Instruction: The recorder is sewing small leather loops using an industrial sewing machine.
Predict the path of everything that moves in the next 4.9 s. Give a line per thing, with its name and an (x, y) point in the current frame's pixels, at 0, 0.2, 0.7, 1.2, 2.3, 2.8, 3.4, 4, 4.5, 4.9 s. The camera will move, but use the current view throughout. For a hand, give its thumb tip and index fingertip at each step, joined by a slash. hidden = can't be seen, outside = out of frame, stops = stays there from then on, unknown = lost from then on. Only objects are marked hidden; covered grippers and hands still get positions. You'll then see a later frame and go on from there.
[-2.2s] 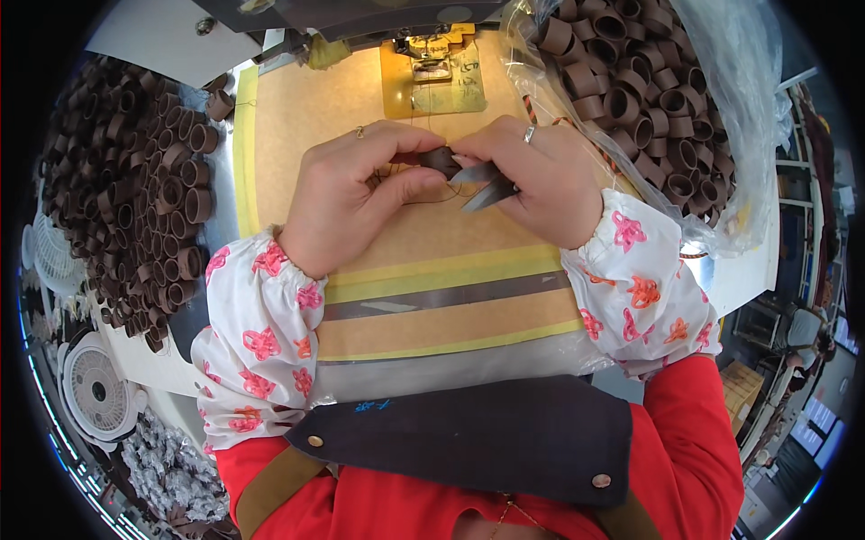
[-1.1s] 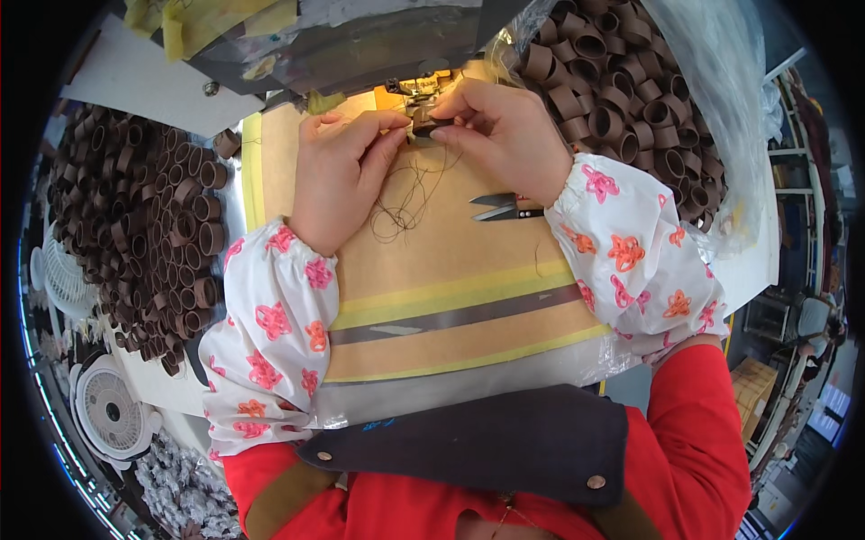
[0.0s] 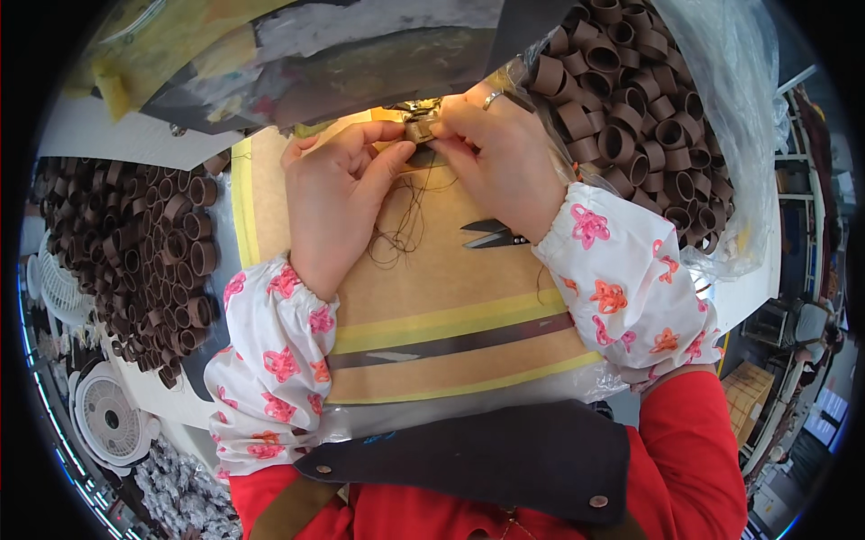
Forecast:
brown leather loop: (420, 131) (416, 132) (418, 123) (419, 122) (412, 122) (395, 217) (401, 207) (412, 233) stops
left hand: (405, 147)/(398, 139) (409, 145)/(395, 135) (408, 133)/(393, 127) (408, 136)/(393, 130) (401, 141)/(387, 127) (368, 216)/(377, 196) (369, 210)/(376, 195) (396, 250)/(395, 223) stops
right hand: (443, 141)/(450, 134) (443, 145)/(454, 135) (440, 128)/(454, 119) (444, 128)/(456, 123) (433, 128)/(447, 119) (410, 249)/(421, 234) (418, 210)/(421, 194) (435, 228)/(433, 211) stops

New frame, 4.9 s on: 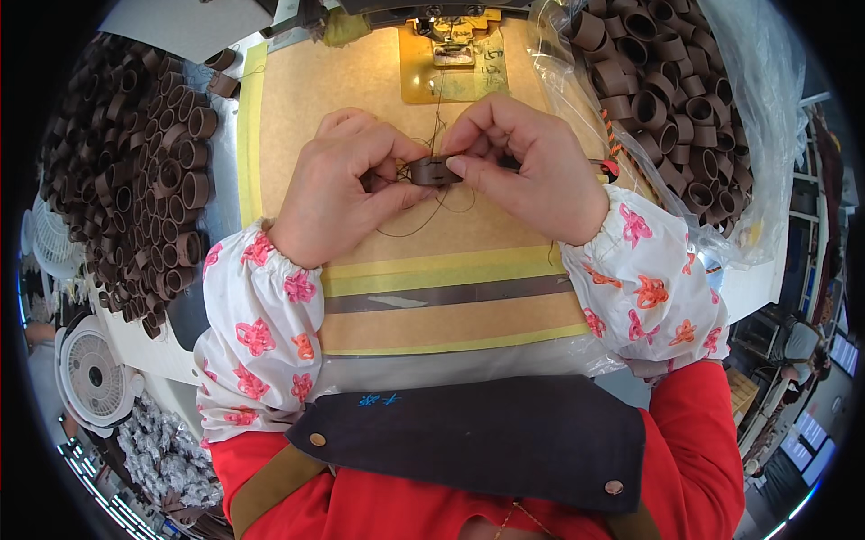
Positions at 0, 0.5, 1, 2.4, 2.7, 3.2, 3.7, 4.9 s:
brown leather loop: (434, 171) (428, 161) (432, 161) (435, 145) (434, 146) (431, 147) (430, 143) (422, 153)
thread snips with red handle: (603, 169) (603, 169) (603, 169) hidden hidden (538, 168) (556, 142) (472, 151)
left hand: (408, 190)/(414, 160) (388, 150)/(410, 127) (403, 152)/(411, 142) (427, 174)/(411, 143) (424, 172)/(409, 144) (416, 164)/(411, 136) (420, 166)/(410, 139) (422, 175)/(408, 152)
right hand: (459, 164)/(457, 146) (450, 152)/(452, 137) (449, 158)/(451, 143) (459, 165)/(449, 120) (454, 166)/(445, 125) (555, 188)/(557, 161) (545, 146)/(562, 141) (465, 169)/(456, 120)

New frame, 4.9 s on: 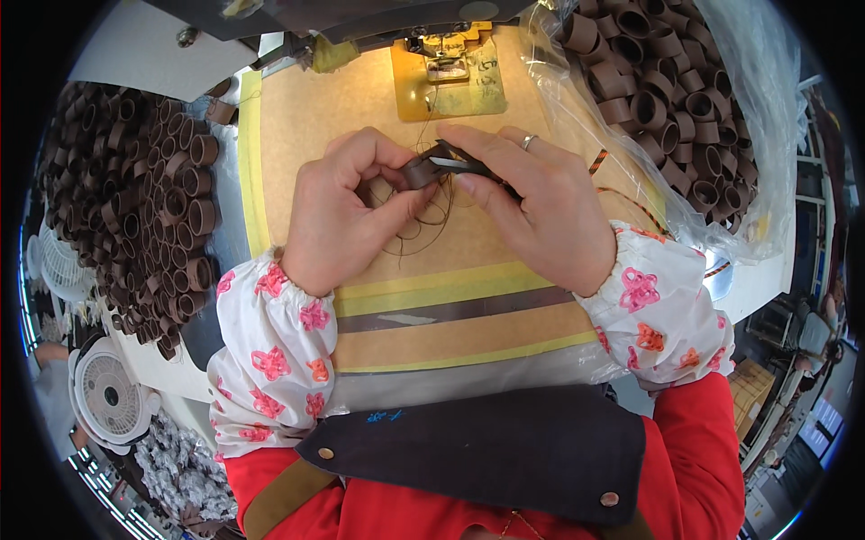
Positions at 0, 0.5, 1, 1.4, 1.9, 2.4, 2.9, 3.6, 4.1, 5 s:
brown leather loop: (422, 170) (426, 165) (425, 163) (433, 168) (464, 183) (477, 178) (464, 178) (470, 178) (461, 164) (448, 96)
thread snips with red handle: (470, 167) (469, 169) (469, 166) (535, 119) (575, 141) stops
left hand: (423, 192)/(408, 171) (423, 187)/(413, 168) (421, 188)/(414, 167) (423, 198)/(411, 170) (413, 136)/(427, 97) (395, 163)/(392, 154) (423, 176)/(423, 159) (343, 156)/(328, 179) (361, 156)/(362, 139) (414, 104)/(417, 129)
right hand: (465, 185)/(453, 136) (457, 178)/(472, 166) (456, 179)/(473, 165) (514, 141)/(527, 110) (482, 196)/(480, 169) (494, 189)/(506, 168) (481, 197)/(493, 171) (490, 199)/(500, 179) (492, 195)/(485, 171) (481, 105)/(476, 94)

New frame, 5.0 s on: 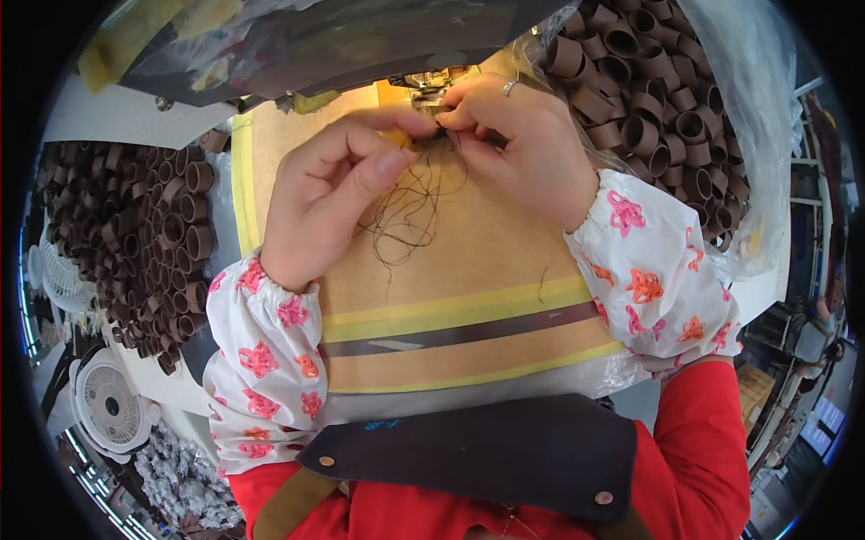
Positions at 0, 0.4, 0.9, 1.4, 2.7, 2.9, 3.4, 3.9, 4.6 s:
brown leather loop: (432, 127) (427, 115) (428, 107) (429, 104) (432, 103) (427, 105) (429, 127) (408, 194) (429, 193)
left hand: (396, 142)/(400, 164) (421, 129)/(398, 118) (417, 114)/(398, 108) (423, 109)/(412, 107) (418, 109)/(415, 103) (415, 108)/(412, 105) (411, 140)/(396, 125) (383, 184)/(392, 170) (408, 184)/(396, 188)
right hand: (465, 135)/(460, 124) (461, 130)/(460, 121) (455, 111)/(446, 99) (462, 111)/(467, 104) (460, 105)/(471, 103) (456, 110)/(467, 108) (450, 138)/(466, 124) (433, 202)/(439, 184) (443, 185)/(453, 172)

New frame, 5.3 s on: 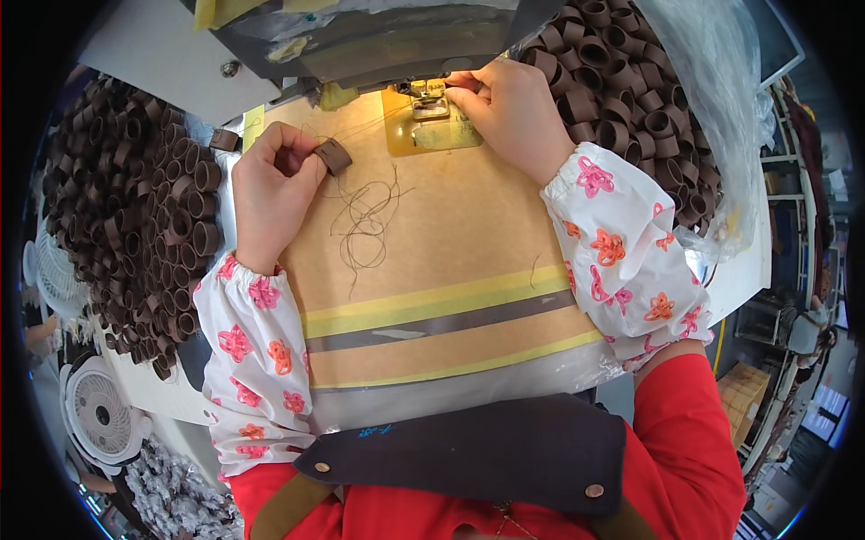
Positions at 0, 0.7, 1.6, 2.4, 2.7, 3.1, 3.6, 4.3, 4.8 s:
brown leather loop: (333, 157) (353, 148) hidden hidden hidden hidden hidden hidden hidden
left hand: (318, 157)/(311, 150) (333, 149)/(326, 143) (292, 164)/(298, 149) (298, 162)/(305, 151) unknown
right hand: (459, 92)/(464, 86) (474, 90)/(480, 88) (724, 111)/(733, 91) (729, 31)/(732, 31) (729, 19)/(730, 21) (729, 44)/(731, 46) (717, 49)/(719, 47) (726, 70)/(727, 69) (729, 78)/(729, 76)

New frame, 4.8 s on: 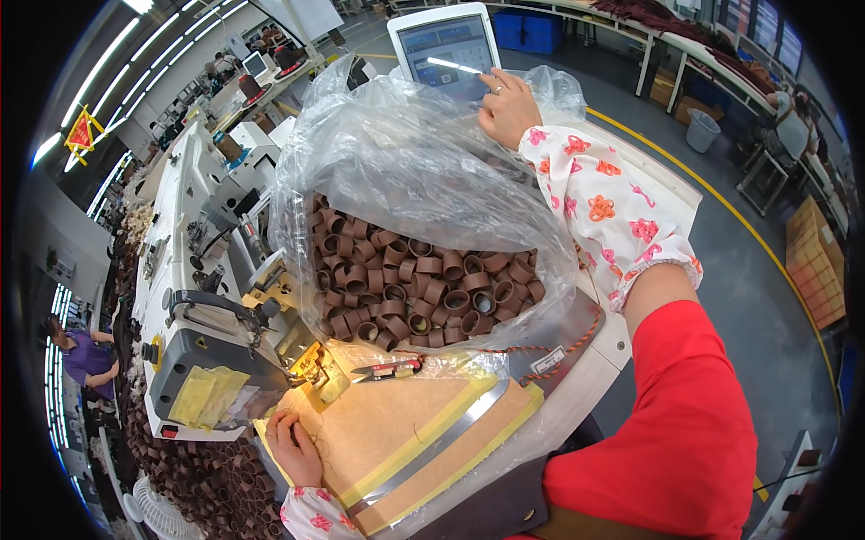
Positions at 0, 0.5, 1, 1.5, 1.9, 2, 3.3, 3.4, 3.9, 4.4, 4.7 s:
brown leather loop: hidden hidden hidden hidden hidden (295, 397) (338, 384) (339, 380) (330, 383) (329, 375) (330, 374)
right hand: (487, 111)/(489, 107) (499, 124)/(504, 124) (499, 126)/(504, 124) (511, 137)/(512, 134) (511, 113)/(519, 111) (505, 103)/(513, 100) (343, 376)/(344, 371) (346, 374)/(346, 367) (346, 382)/(337, 378) (338, 369)/(337, 365) (339, 369)/(340, 364)

